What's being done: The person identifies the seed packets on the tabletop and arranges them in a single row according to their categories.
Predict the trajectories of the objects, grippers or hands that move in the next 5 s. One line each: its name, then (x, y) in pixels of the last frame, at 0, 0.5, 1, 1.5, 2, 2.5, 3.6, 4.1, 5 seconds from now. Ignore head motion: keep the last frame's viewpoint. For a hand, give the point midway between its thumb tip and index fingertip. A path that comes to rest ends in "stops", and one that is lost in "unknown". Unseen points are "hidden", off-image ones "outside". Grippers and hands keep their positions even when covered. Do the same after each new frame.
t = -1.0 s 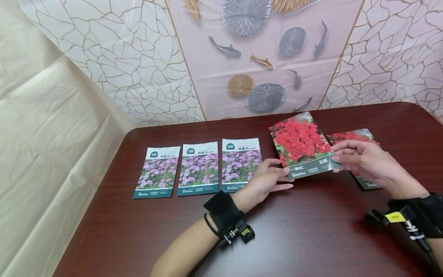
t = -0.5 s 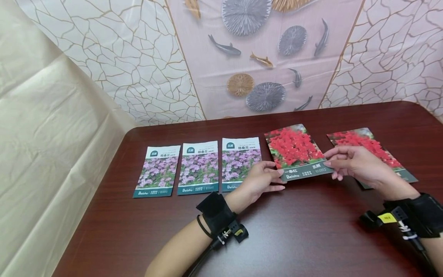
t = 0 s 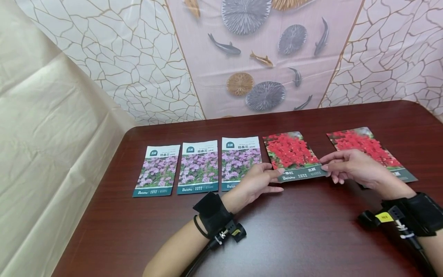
left hand: (281, 167) (285, 167) (299, 176) (303, 199) (300, 203) (300, 206) (289, 195) (271, 182) (240, 161)
right hand: (323, 163) (325, 166) (325, 168) (320, 166) (313, 174) (312, 177) (323, 166) (352, 152) (371, 163)

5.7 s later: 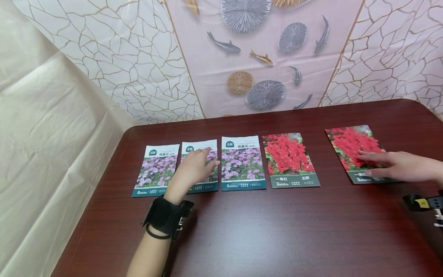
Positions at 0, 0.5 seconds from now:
red flower seed packet: (361, 153) (351, 153)
right hand: (365, 165) (352, 166)

